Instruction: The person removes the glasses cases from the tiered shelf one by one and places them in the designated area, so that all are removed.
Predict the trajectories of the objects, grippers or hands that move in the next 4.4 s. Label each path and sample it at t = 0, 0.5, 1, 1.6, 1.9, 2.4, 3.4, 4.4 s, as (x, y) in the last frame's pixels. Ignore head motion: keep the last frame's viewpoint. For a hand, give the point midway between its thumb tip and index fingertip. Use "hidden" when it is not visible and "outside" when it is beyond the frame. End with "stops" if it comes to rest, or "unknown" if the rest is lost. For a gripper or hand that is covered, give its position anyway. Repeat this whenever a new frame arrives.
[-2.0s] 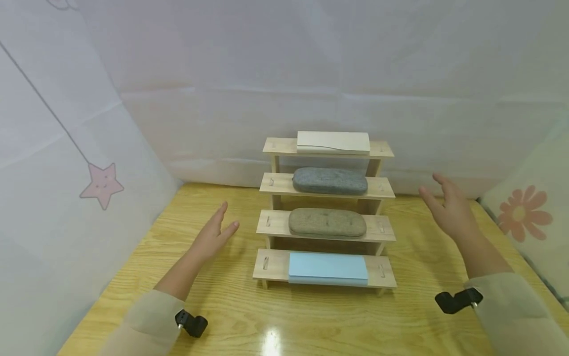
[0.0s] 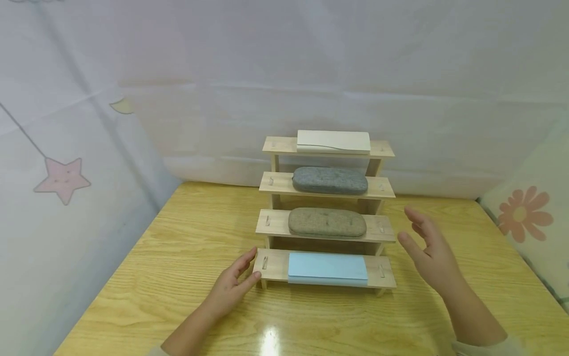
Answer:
right hand: (395, 220) (382, 235) (370, 250) (353, 264) (345, 267) (334, 269) (329, 272) (338, 269)

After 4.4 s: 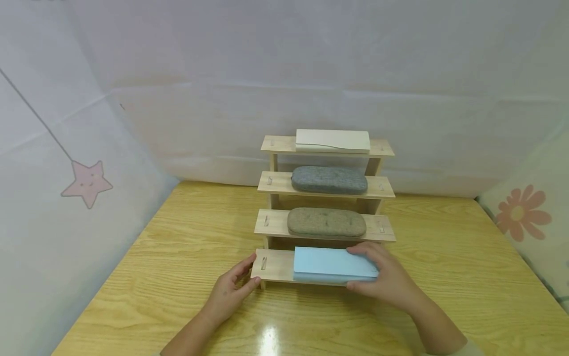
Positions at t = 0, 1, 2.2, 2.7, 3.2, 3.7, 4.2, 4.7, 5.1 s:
light blue rectangular glasses case: (335, 265) (362, 248) (410, 220) (430, 214) (444, 215) (447, 221) (448, 229) (447, 237) (445, 242)
right hand: (338, 269) (366, 252) (413, 224) (436, 220) (449, 221) (452, 226) (453, 235) (452, 242) (451, 246)

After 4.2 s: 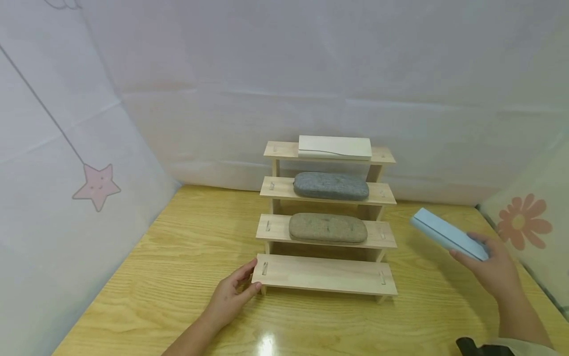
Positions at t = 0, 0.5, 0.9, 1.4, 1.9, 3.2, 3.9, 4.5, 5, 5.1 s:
light blue rectangular glasses case: (449, 235) (449, 244) (447, 249) stops
right hand: (454, 242) (453, 249) (452, 253) (451, 257) (448, 257) (445, 254) (452, 243) (446, 232) (433, 226) (430, 225)

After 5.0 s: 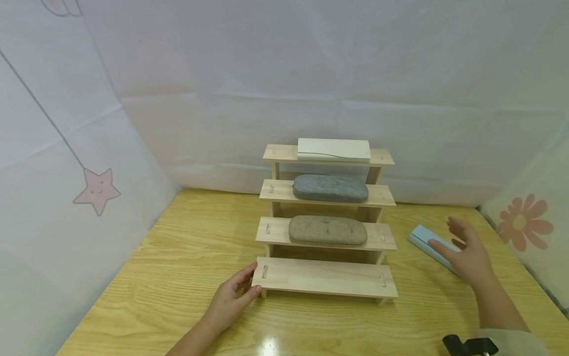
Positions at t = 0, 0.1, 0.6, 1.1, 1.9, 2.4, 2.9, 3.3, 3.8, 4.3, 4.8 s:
right hand: (433, 228) (430, 227) (412, 227) (390, 228) (358, 230) (343, 232) (331, 230) (327, 231) stops

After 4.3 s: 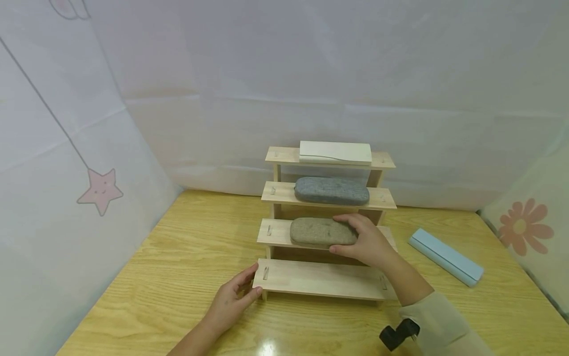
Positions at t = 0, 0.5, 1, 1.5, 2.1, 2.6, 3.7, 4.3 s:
tan rounded glasses case: (329, 232) (329, 232) (331, 232) (338, 230) (350, 224) (363, 218) (401, 209) (423, 210)
right hand: (324, 233) (325, 233) (326, 233) (335, 230) (348, 224) (361, 219) (402, 211) (424, 210)

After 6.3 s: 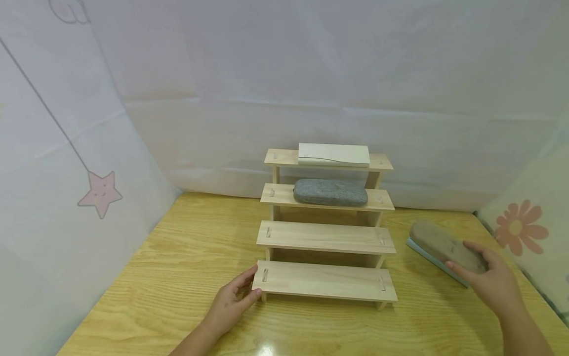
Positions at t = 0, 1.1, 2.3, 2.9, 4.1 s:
tan rounded glasses case: (447, 248) (438, 264) (432, 270) stops
right hand: (450, 251) (439, 269) (433, 274) (431, 275) (439, 281)

